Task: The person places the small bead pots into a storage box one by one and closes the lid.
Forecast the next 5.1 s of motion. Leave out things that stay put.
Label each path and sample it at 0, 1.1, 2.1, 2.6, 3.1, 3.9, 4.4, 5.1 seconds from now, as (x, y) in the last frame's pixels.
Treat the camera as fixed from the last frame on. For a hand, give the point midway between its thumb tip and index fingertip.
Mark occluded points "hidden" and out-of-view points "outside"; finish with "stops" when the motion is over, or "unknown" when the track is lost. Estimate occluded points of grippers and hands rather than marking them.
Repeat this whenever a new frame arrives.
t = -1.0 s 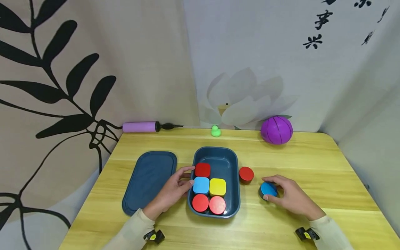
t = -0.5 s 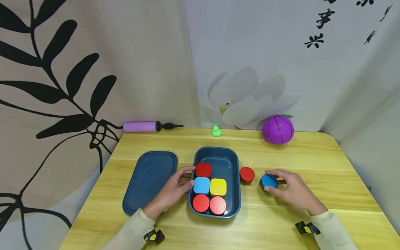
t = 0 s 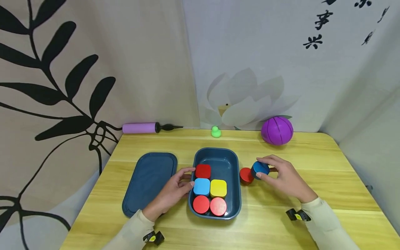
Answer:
round blue bead pot: (260, 169) (222, 163) (218, 173) stops
round red bead pot: (246, 176) (246, 176) (246, 176) (246, 176) (246, 176) (248, 177) (250, 168) (237, 153)
right hand: (252, 167) (215, 163) (209, 172) (219, 162) (236, 158) (239, 174) (241, 167) (228, 151)

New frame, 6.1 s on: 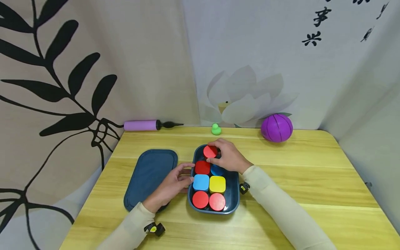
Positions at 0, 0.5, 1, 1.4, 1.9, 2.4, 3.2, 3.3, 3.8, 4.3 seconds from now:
left hand: (190, 171) (191, 171) (190, 171) (191, 171) (192, 171) (165, 169) (122, 176) (123, 178) (127, 182) (121, 188)
right hand: (204, 152) (201, 153) (202, 156) (204, 153) (203, 151) (177, 163) (159, 182) (159, 184) (164, 187) (166, 185)

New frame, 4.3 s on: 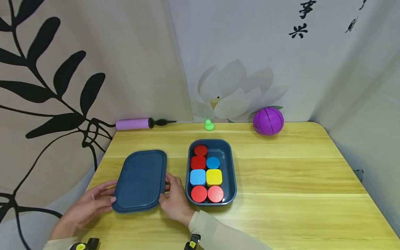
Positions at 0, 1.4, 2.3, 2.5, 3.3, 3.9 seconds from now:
dark blue storage box lid: (141, 181) (167, 169) (194, 139) (194, 140) (205, 151) (206, 161)
left hand: (114, 187) (134, 178) (171, 158) (172, 155) (174, 145) (179, 142)
right hand: (160, 182) (190, 143) (217, 125) (219, 132) (228, 144) (227, 160)

